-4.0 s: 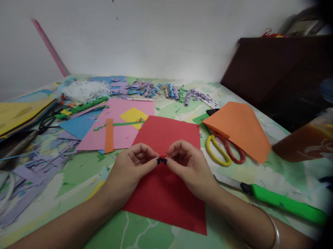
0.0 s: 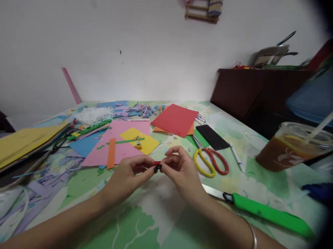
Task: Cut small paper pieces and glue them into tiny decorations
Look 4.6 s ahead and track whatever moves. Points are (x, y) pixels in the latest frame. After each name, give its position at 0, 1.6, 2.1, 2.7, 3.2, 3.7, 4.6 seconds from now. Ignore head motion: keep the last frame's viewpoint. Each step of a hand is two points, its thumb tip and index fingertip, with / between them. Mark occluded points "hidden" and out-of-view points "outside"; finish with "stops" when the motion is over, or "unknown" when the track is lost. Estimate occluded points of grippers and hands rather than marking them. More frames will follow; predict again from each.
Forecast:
small red paper piece: (157, 163) (156, 228) (154, 218) hidden hidden hidden hidden
scissors with yellow and red handles: (204, 152) (203, 153) (200, 151) (195, 147) (194, 136) (189, 138) (181, 144)
pink paper sheet: (120, 142) (120, 142) (120, 142) (121, 142) (123, 152) (125, 157) (124, 155)
small yellow paper sheet: (139, 140) (139, 140) (139, 140) (139, 140) (143, 150) (145, 155) (147, 162)
left hand: (159, 168)/(160, 169) (149, 225)/(157, 230) (147, 219)/(151, 226) (132, 180)/(140, 174) (137, 192)/(144, 190) (141, 190)/(154, 178) (136, 166)/(142, 169)
right hand: (160, 166)/(168, 156) (205, 153)/(211, 154) unknown

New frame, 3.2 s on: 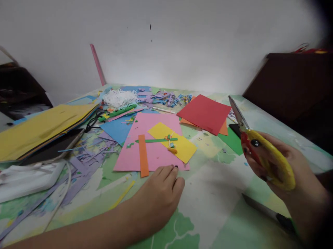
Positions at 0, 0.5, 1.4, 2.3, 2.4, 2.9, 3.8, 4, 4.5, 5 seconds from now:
small red paper piece: hidden hidden hidden (164, 144) (164, 144) (164, 152) hidden hidden hidden hidden
scissors with yellow and red handles: (252, 140) (246, 141) (236, 147) (237, 149) (237, 150) (211, 166) (204, 175) (203, 176) (192, 193) (188, 192)
small yellow paper sheet: (172, 142) (174, 149) (180, 158) (178, 156) stops
left hand: (171, 189)/(177, 187) (173, 187)/(186, 177) (169, 160)/(174, 164) (165, 145)/(163, 145) (165, 144)/(163, 144) (166, 153)/(157, 156) (187, 178)/(180, 176) (186, 182)/(178, 177) (178, 177)/(176, 170) (176, 171)/(175, 159)
right hand: (247, 144)/(246, 134) (242, 144)/(239, 134) (231, 153)/(228, 138) (232, 155)/(226, 137) (229, 157)/(222, 139) (202, 180)/(202, 158) (194, 190)/(195, 168) (194, 191)/(195, 168) (194, 209)/(185, 179) (194, 209)/(184, 179)

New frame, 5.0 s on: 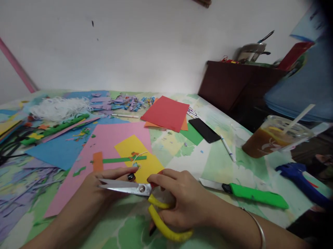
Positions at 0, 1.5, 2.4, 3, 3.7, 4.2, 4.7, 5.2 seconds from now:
small red paper piece: hidden (130, 171) (129, 163) (127, 167) (125, 165) (124, 169) (123, 169) (121, 168)
scissors with yellow and red handles: (152, 196) (162, 177) (162, 176) (162, 176) (158, 185) stops
left hand: (135, 180)/(136, 167) (132, 173)/(134, 165) (124, 167)/(132, 161) (126, 168)/(130, 158) (125, 170)/(126, 163) (129, 171)/(127, 166) (127, 172)/(127, 165) (125, 170)/(125, 165)
right hand: (159, 211)/(147, 184) (157, 197)/(157, 171) (156, 193)/(157, 170) (156, 194)/(156, 170) (152, 208)/(156, 175) (152, 206)/(156, 175) (154, 204)/(155, 175) (155, 201)/(156, 173)

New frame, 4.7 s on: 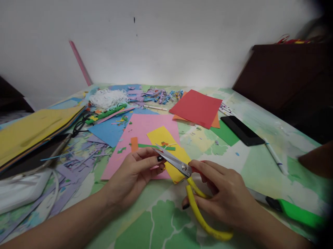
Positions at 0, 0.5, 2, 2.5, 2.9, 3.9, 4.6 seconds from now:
scissors with yellow and red handles: (189, 178) (190, 178) (194, 172) (191, 176) stops
left hand: (164, 158)/(163, 153) (162, 156)/(162, 152) (159, 151)/(160, 149) (163, 152)/(161, 147) (164, 153)/(162, 149) (160, 152)/(158, 146) (159, 149)/(157, 141)
right hand: (185, 195)/(188, 168) (187, 193)/(188, 166) (187, 189)/(191, 160) (189, 193)/(187, 165) (193, 191)/(188, 165) (186, 196)/(187, 165) (187, 196)/(186, 168)

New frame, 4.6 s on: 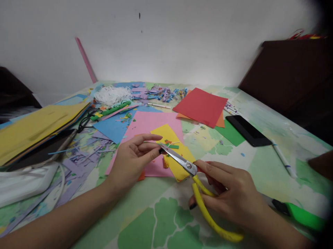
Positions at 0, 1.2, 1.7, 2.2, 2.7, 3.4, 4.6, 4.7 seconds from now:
left hand: (163, 147)/(161, 139) (162, 149)/(161, 138) (162, 149)/(160, 139) (164, 150)/(161, 143) (165, 151)/(163, 147) (163, 147)/(163, 143) stops
right hand: (190, 194)/(190, 166) (196, 191)/(190, 165) (194, 191)/(188, 164) (191, 191)/(191, 162) (190, 190)/(191, 163) (190, 191)/(190, 164) (191, 193)/(190, 174) (193, 192)/(190, 175)

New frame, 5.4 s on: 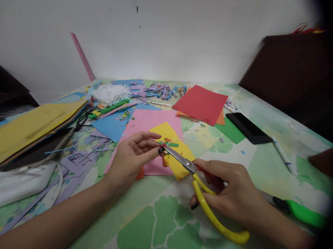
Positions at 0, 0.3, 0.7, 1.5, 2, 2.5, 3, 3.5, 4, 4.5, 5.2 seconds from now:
left hand: (163, 148)/(160, 137) (163, 148)/(159, 135) (161, 147)/(155, 131) (162, 148)/(157, 132) (161, 147)/(156, 132) (162, 148)/(159, 134) (160, 151)/(161, 137) (161, 154)/(161, 137) (161, 155)/(163, 138) (161, 154)/(160, 137) (160, 152)/(158, 138)
right hand: (193, 190)/(189, 174) (190, 192)/(189, 173) (191, 193)/(190, 177) (191, 194)/(188, 172) (191, 193)/(188, 168) (189, 196)/(189, 178) (192, 200)/(191, 192) (191, 204)/(190, 193) (191, 204)/(183, 186) (190, 202)/(185, 184) (192, 200)/(191, 191)

